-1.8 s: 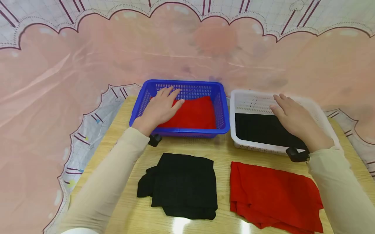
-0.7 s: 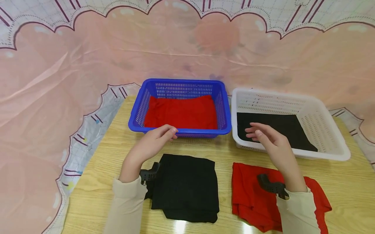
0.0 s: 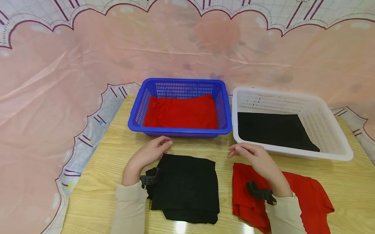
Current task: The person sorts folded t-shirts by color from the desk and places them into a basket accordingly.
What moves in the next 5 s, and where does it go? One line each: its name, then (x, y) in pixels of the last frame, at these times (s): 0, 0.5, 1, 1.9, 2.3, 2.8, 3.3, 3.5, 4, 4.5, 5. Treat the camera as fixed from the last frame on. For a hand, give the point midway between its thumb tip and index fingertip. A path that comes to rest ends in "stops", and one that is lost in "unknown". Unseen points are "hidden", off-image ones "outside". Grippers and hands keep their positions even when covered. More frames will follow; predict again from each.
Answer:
folded black t-shirt: (185, 189) (185, 189) (185, 189) (191, 182) (193, 182) (193, 173) (197, 167) (199, 170) (205, 159) (209, 143) (218, 126)
left hand: (168, 143) (162, 146) (169, 150) (170, 154) (174, 164) (177, 150) (182, 144) (182, 148) (178, 138) (175, 124) (186, 105)
right hand: (229, 148) (218, 157) (212, 165) (213, 158) (214, 158) (214, 155) (214, 154) (214, 156) (223, 156) (230, 139) (236, 131)

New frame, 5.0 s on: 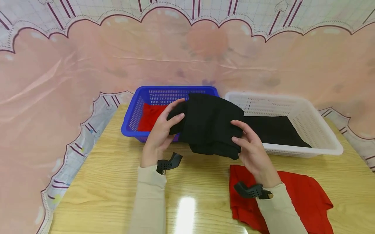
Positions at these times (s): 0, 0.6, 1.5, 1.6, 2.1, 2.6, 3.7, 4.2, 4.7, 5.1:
folded black t-shirt: (211, 124) (228, 114) (240, 117) (240, 118) (241, 120) (244, 122) (253, 121) (257, 119) (261, 119) (263, 120)
left hand: (179, 107) (190, 99) (210, 106) (210, 105) (216, 106) (219, 109) (231, 114) (233, 113) stops
right hand: (229, 130) (253, 113) (263, 114) (262, 116) (258, 117) (261, 114) (271, 113) (277, 111) (284, 111) (284, 113)

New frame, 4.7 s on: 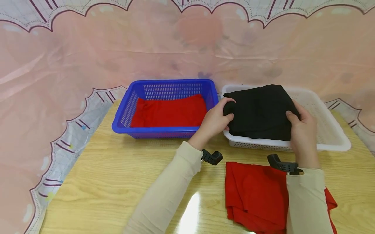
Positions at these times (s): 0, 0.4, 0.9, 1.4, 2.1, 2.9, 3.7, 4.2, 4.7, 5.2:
folded black t-shirt: (260, 113) (262, 114) (261, 116) (264, 116) (265, 119) (264, 123) (259, 123) stops
left hand: (230, 107) (232, 106) (235, 112) (240, 112) (239, 116) (239, 118) (235, 134) (221, 153) (212, 161) (217, 169)
right hand: (284, 103) (285, 106) (283, 110) (287, 111) (283, 111) (286, 108) (285, 119) (298, 155) (305, 168) unknown

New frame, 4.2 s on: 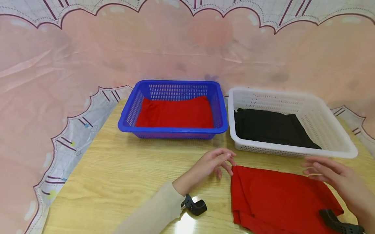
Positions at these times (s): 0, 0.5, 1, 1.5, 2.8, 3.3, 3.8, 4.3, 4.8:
folded red t-shirt: (283, 201) (283, 201) (283, 201) (266, 195) (255, 190) (252, 186) (246, 181) (244, 181) (242, 186)
left hand: (229, 156) (220, 164) (224, 172) (223, 167) (217, 161) (216, 159) (214, 161) (213, 161) (211, 168)
right hand: (304, 160) (311, 173) unknown

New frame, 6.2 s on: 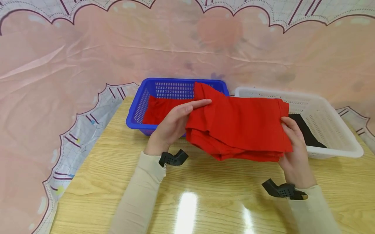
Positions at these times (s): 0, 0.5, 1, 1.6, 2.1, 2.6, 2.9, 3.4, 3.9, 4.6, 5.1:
folded red t-shirt: (240, 124) (226, 107) (210, 99) (199, 99) (196, 98) (194, 102) (192, 104) (189, 106) (189, 109) stops
left hand: (198, 105) (183, 93) (170, 88) (163, 90) (163, 91) (165, 94) (168, 96) (168, 100) (169, 101) (172, 103) (174, 106)
right hand: (279, 122) (261, 101) (245, 90) (231, 93) (218, 103) (209, 105) (204, 108) (200, 112) stops

